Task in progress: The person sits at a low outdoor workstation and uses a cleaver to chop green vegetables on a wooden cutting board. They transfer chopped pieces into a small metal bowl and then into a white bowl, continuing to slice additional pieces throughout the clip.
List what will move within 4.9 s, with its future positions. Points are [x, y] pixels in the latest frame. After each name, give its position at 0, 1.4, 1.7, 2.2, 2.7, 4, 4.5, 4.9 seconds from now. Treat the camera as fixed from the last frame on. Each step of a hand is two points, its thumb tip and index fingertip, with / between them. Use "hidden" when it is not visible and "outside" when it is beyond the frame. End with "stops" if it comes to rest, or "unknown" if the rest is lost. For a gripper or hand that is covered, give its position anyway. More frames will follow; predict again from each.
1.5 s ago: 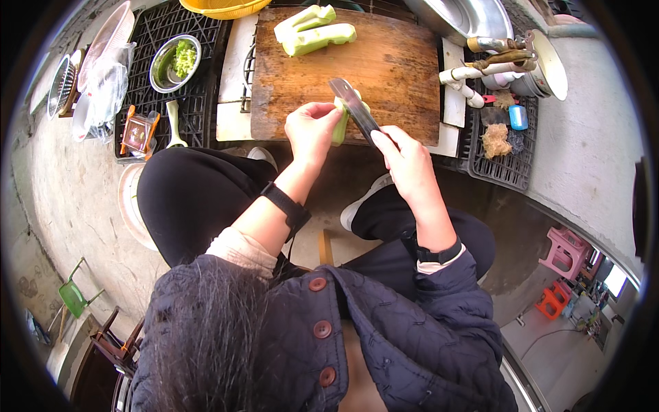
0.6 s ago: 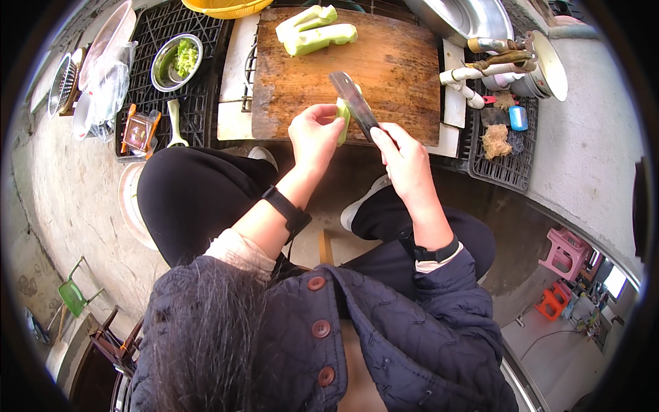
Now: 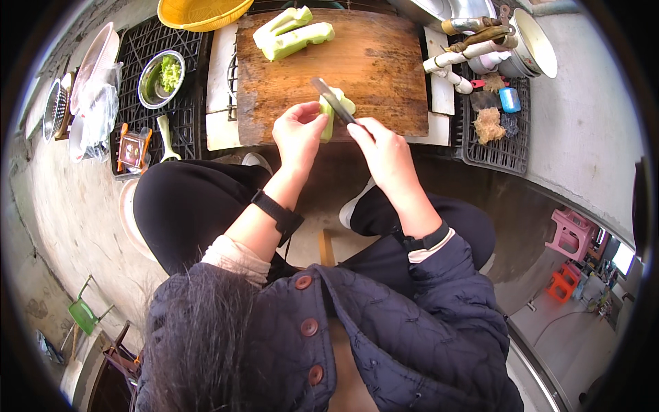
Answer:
steel cleaver: [336, 104] [337, 102] [339, 101] [336, 102] [339, 104] [333, 104] [344, 91] [338, 93]
right hand: [353, 127]/[358, 124] [353, 125]/[358, 122] [359, 125]/[361, 123] [353, 125]/[356, 122] [360, 128]/[362, 127] [354, 126]/[358, 127] [358, 109]/[361, 112] [357, 118]/[359, 115]

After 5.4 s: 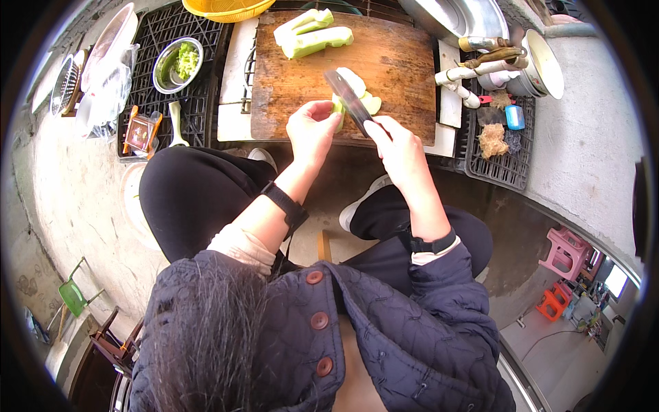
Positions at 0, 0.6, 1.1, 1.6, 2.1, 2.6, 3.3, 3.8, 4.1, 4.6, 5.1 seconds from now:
left hand: [339, 111]/[333, 106] [339, 113]/[331, 105] [338, 111]/[331, 105] [338, 127]/[334, 109] [339, 126]/[334, 108] [339, 123]/[331, 108] stops
right hand: [367, 124]/[370, 123] [370, 124]/[371, 122] [363, 126]/[366, 128] [369, 121]/[371, 122] [367, 127]/[371, 126] [370, 121]/[372, 121] [359, 120]/[363, 123] [366, 112]/[368, 114] [362, 113]/[363, 113] [359, 111]/[361, 114] [365, 119]/[366, 121]

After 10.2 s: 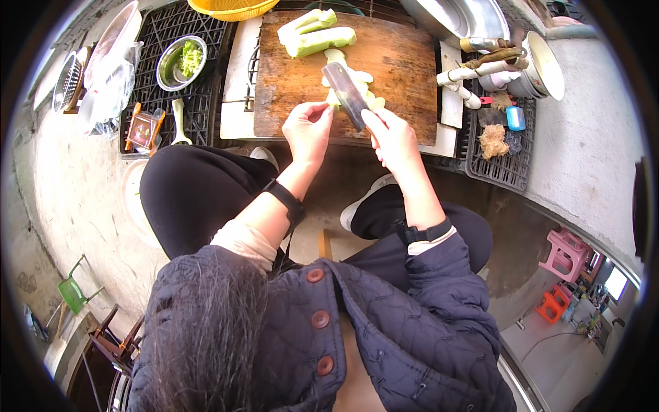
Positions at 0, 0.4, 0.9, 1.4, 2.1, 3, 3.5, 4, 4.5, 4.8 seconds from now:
steel cleaver: [347, 95] [345, 95] [339, 97] [341, 95] [341, 102] [337, 96] [334, 99] [343, 91] [333, 92] [334, 93]
right hand: [363, 114]/[363, 119] [364, 117]/[364, 122] [355, 115]/[358, 119] [360, 114]/[360, 119] [356, 119]/[359, 123] [356, 115]/[356, 115] [350, 114]/[351, 117] [359, 109]/[359, 116] [348, 111]/[349, 119] [348, 111]/[349, 118]

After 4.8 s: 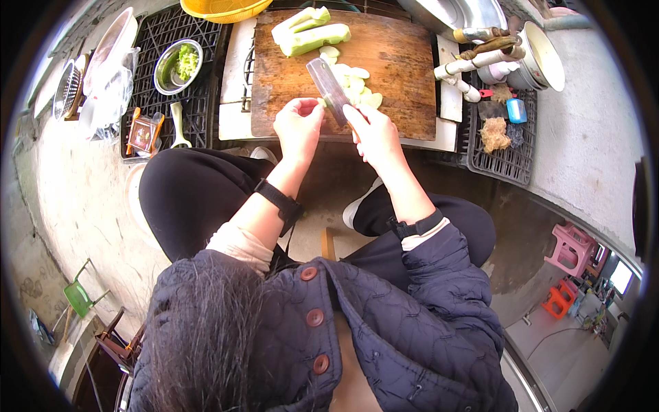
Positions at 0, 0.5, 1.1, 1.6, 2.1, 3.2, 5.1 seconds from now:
steel cleaver: [331, 91] [332, 90] [329, 97] [341, 84] [357, 88] [386, 113] [382, 110]
left hand: [321, 103]/[317, 103] [324, 105]/[322, 104] [323, 107]/[321, 104] [324, 105]/[323, 102] [336, 99]/[329, 79] [369, 95]/[369, 89] [338, 70]/[335, 63]
right hand: [345, 108]/[347, 115] [348, 110]/[349, 116] [344, 113]/[347, 112] [356, 108]/[360, 105] [366, 124]/[376, 108] [392, 147]/[402, 130] [399, 150]/[408, 134]

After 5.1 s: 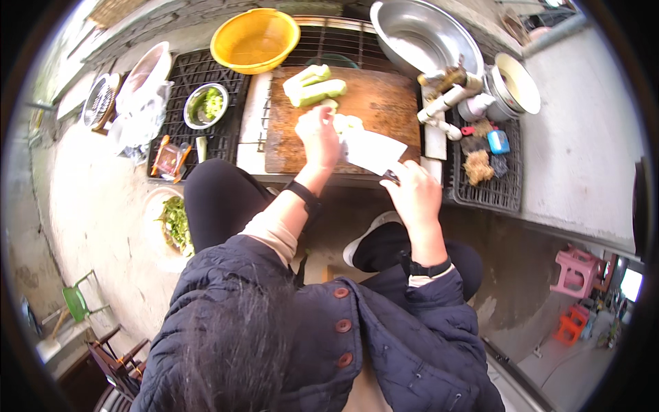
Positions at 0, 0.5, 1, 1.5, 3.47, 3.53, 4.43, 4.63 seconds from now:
steel cleaver: [374, 152] [373, 130] [404, 123] [424, 141] [394, 159] stops
white bowl: [118, 134] [118, 134] [123, 133] [116, 146] [393, 108] [393, 110] [392, 106] [389, 103]
left hand: [336, 119]/[334, 113] [309, 86]/[304, 99] [127, 144]/[129, 142] [114, 164]/[117, 166] [363, 93]/[362, 99] [362, 90]/[362, 98] [368, 114]/[368, 90] [368, 114]/[368, 86]
right hand: [387, 184]/[393, 170] [386, 157]/[393, 144] [414, 151]/[419, 140] [414, 165]/[424, 156] [426, 101]/[430, 94] [398, 121]/[410, 107] [360, 107]/[366, 91] [395, 106]/[397, 106]

